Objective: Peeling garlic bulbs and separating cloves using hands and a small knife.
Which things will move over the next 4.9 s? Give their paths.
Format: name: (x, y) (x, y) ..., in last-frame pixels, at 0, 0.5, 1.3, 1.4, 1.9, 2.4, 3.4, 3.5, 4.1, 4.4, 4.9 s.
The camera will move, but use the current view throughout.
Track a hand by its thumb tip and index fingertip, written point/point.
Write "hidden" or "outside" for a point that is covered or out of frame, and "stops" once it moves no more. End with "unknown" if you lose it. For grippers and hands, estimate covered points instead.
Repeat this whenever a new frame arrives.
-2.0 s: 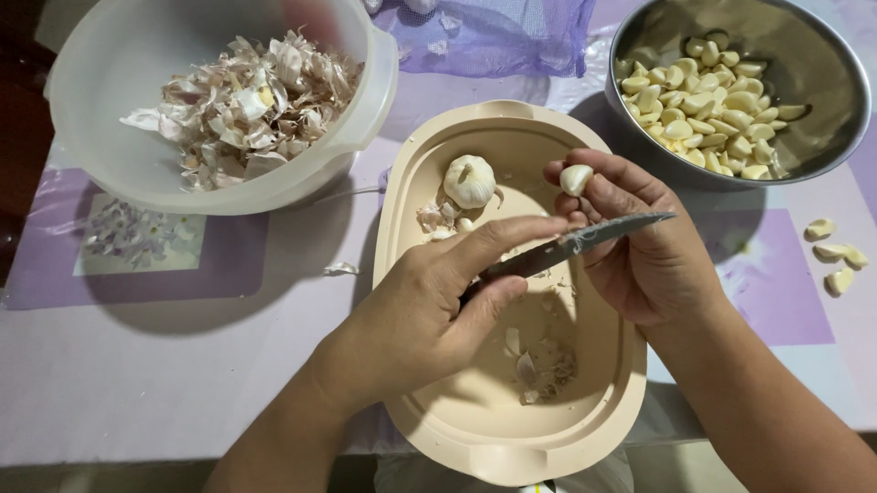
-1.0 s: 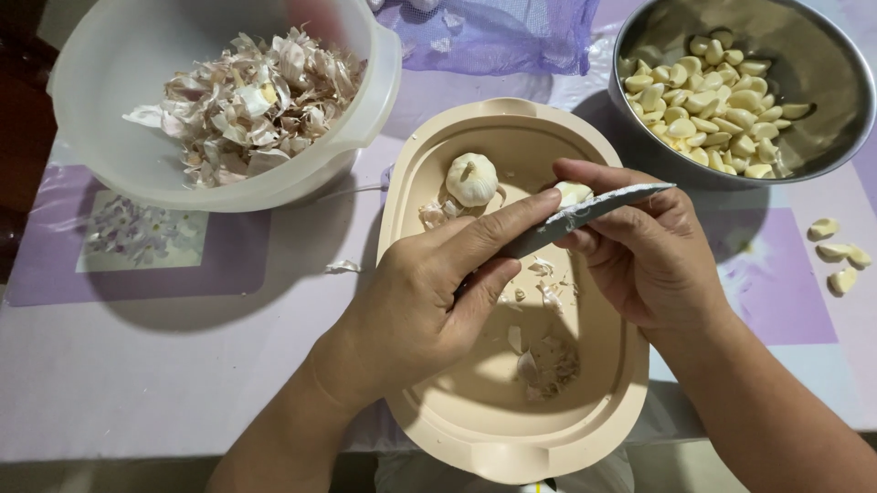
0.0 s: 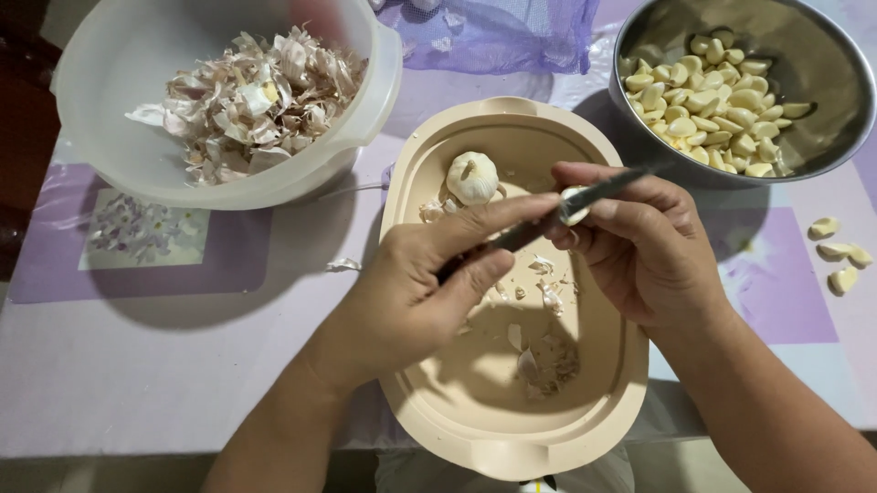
small dark-handled knife: (537, 227) (549, 237) (533, 210) (547, 226) (555, 227) (555, 235) (501, 198) (497, 195) (539, 216) (564, 235) (564, 232)
plump garlic clove: (574, 204) (573, 201) (578, 196) (575, 191) (577, 192) (579, 199) (580, 194) (587, 196) (582, 187) (575, 199) (574, 203)
left hand: (510, 275)/(548, 205) (519, 274)/(552, 193) (502, 256)/(532, 177) (512, 271)/(543, 183) (516, 265)/(555, 196) (524, 276)/(557, 189) (486, 237)/(512, 157) (484, 233)/(507, 153) (512, 258)/(520, 165) (540, 276)/(557, 191) (533, 277)/(556, 201)
right hand: (593, 206)/(564, 168) (597, 222)/(578, 172) (592, 210)/(587, 166) (591, 209)/(582, 167) (586, 223)/(583, 171) (588, 223)/(583, 177) (602, 207)/(588, 169) (605, 206)/(602, 177) (605, 208)/(568, 156) (600, 220)/(558, 166) (581, 223)/(565, 180)

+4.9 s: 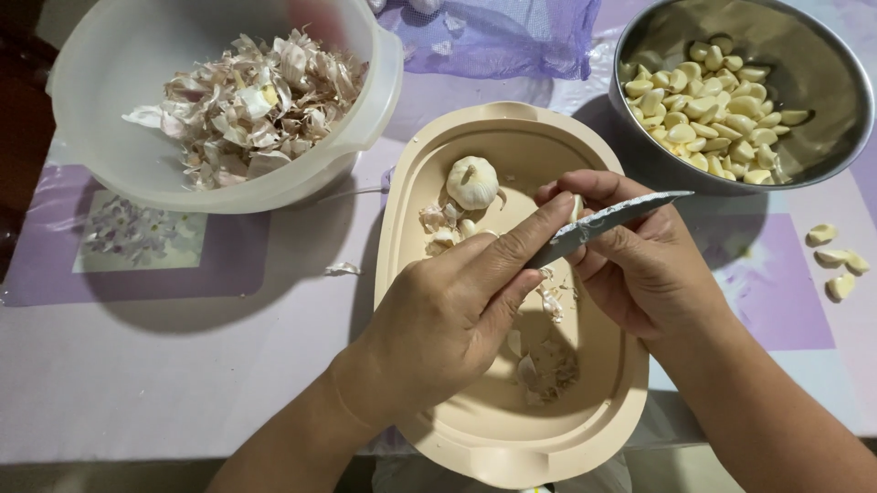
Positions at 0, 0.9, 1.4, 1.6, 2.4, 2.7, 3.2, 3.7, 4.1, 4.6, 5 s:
small dark-handled knife: (567, 238) (557, 232) (532, 217) (516, 206) (562, 246) (563, 236) (521, 205) (557, 246) (535, 217) (537, 226) (561, 241)
plump garlic clove: (575, 208) (572, 211) (565, 220) (568, 225) (579, 215) (579, 213) (569, 219) (579, 214) (575, 211) (576, 203) (572, 202)
left hand: (536, 282)/(559, 207) (526, 280)/(557, 204) (504, 259)/(542, 190) (492, 249)/(528, 178) (528, 285)/(561, 208) (523, 280)/(561, 208) (500, 251)/(526, 172) (533, 281)/(570, 201) (511, 262)/(539, 186) (511, 265)/(532, 181) (532, 285)/(559, 205)
right hand: (583, 228)/(567, 185) (581, 230)/(568, 186) (582, 224)/(574, 196) (586, 229)/(571, 198) (595, 237)/(577, 189) (588, 233)/(569, 188) (586, 237)/(566, 186) (585, 248)/(580, 190) (587, 237)/(590, 191) (596, 218)/(572, 164) (598, 223)/(565, 172)

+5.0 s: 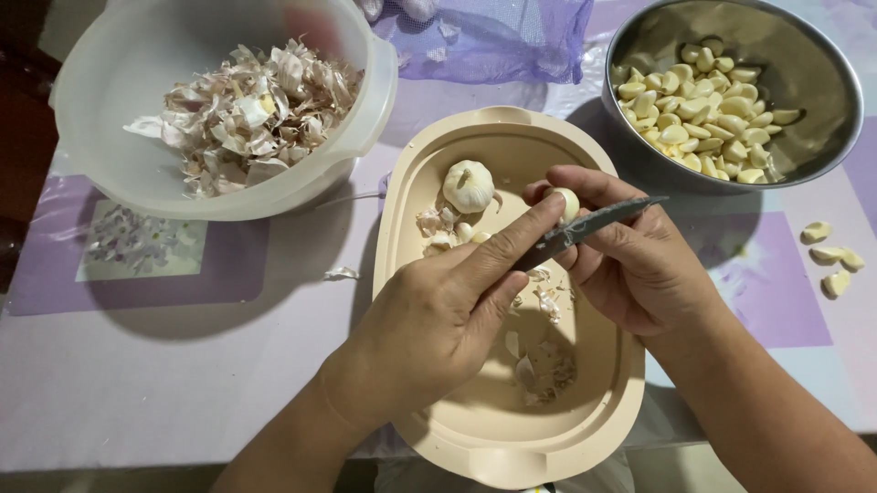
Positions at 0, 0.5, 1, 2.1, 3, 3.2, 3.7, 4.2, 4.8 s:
small dark-handled knife: (551, 242) (526, 213) (551, 246) (496, 212) (469, 209) (472, 205) (528, 225) (536, 227) (541, 223)
plump garlic clove: (563, 204) (560, 208) (567, 209) (743, 59) hidden hidden hidden hidden hidden
garlic clove: hidden hidden hidden hidden hidden hidden (543, 196) (554, 201) (559, 204)
left hand: (524, 286)/(548, 206) (500, 261)/(521, 186) (523, 290)/(554, 205) (476, 246)/(502, 189) (463, 229)/(476, 163) (470, 226)/(473, 159) (513, 256)/(532, 197) (520, 260)/(545, 198) (527, 254)/(550, 205)
right hand: (589, 224)/(556, 174) (578, 224)/(557, 184) (577, 226)/(560, 185) (721, 76)/(715, 32) (494, 262)/(491, 254) (508, 266)/(493, 266) (562, 211)/(550, 181) (566, 219)/(561, 190) (558, 213)/(563, 185)

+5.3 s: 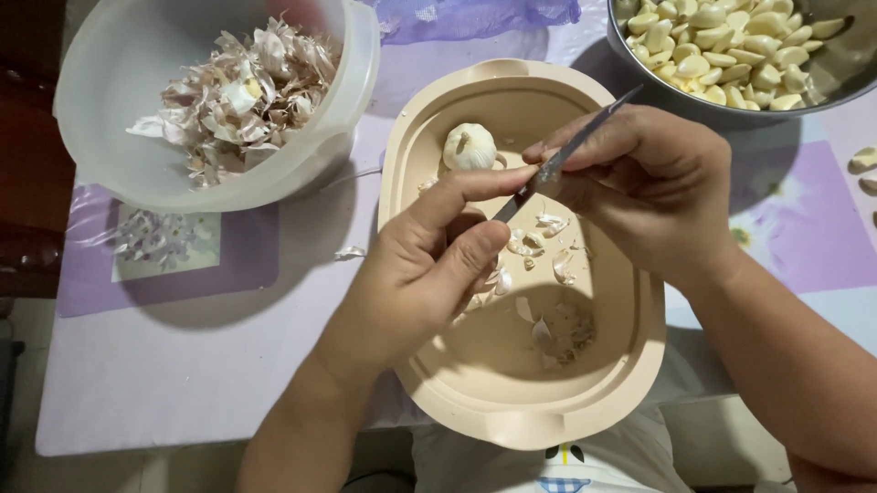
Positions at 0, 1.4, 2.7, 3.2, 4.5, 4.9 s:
small dark-handled knife: (521, 197) (539, 215) (467, 166) (539, 212) (517, 198) (533, 200)
left hand: (506, 233)/(533, 185) (522, 255)/(536, 170) (463, 211)/(465, 126) (520, 252)/(529, 162) (503, 243)/(529, 168) (505, 249)/(528, 174)
right hand: (546, 188)/(564, 168) (568, 184)/(541, 139) (567, 186)/(545, 138) (565, 181)/(538, 138) (553, 188)/(525, 145) (558, 189)/(540, 138)

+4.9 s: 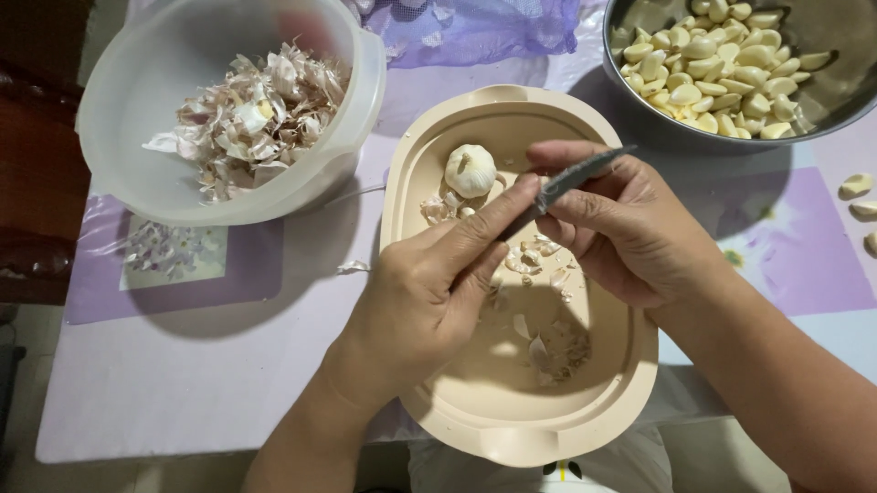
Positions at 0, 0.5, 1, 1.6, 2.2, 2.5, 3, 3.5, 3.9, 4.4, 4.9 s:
small dark-handled knife: (529, 212) (459, 173) (516, 215) (514, 211) (514, 212) (484, 198) (522, 221) (516, 214) (474, 201) (482, 218) (469, 213)
garlic clove: (543, 189) (543, 191) (541, 186) (542, 183) (546, 187) (544, 180) (561, 180) (552, 179) (557, 165) hidden hidden
left hand: (503, 258)/(524, 188) (459, 218)/(460, 138) (505, 254)/(524, 174) (492, 247)/(517, 183) (491, 254)/(516, 188) (476, 246)/(483, 159) (515, 254)/(533, 176) (503, 247)/(523, 172) (461, 244)/(468, 162) (468, 246)/(497, 194) (463, 240)/(489, 191)
right hand: (554, 203)/(537, 155) (556, 202)/(541, 160) (561, 203)/(551, 168) (560, 198)/(553, 159) (558, 199)/(544, 136) (556, 197)/(549, 149) (543, 206)/(568, 135) (549, 204)/(568, 128) (572, 179)/(567, 114) (732, 40)/(771, 40) (522, 281)/(473, 281)

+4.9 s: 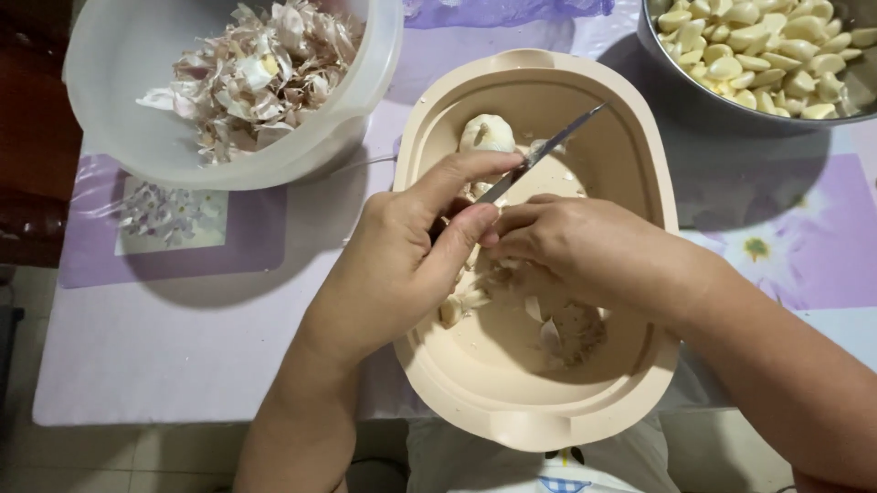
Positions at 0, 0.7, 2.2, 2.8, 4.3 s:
small dark-handled knife: (496, 189) (495, 157) (564, 202) (489, 163) (569, 192)
left hand: (488, 219)/(520, 165) (484, 197)/(499, 129) (539, 243)/(566, 175) (487, 199)/(501, 129) (512, 231)/(556, 170)
right hand: (538, 265)/(487, 262) (580, 189)/(554, 159) (575, 188)/(556, 159) (597, 177)/(570, 133) (591, 177)/(551, 136)

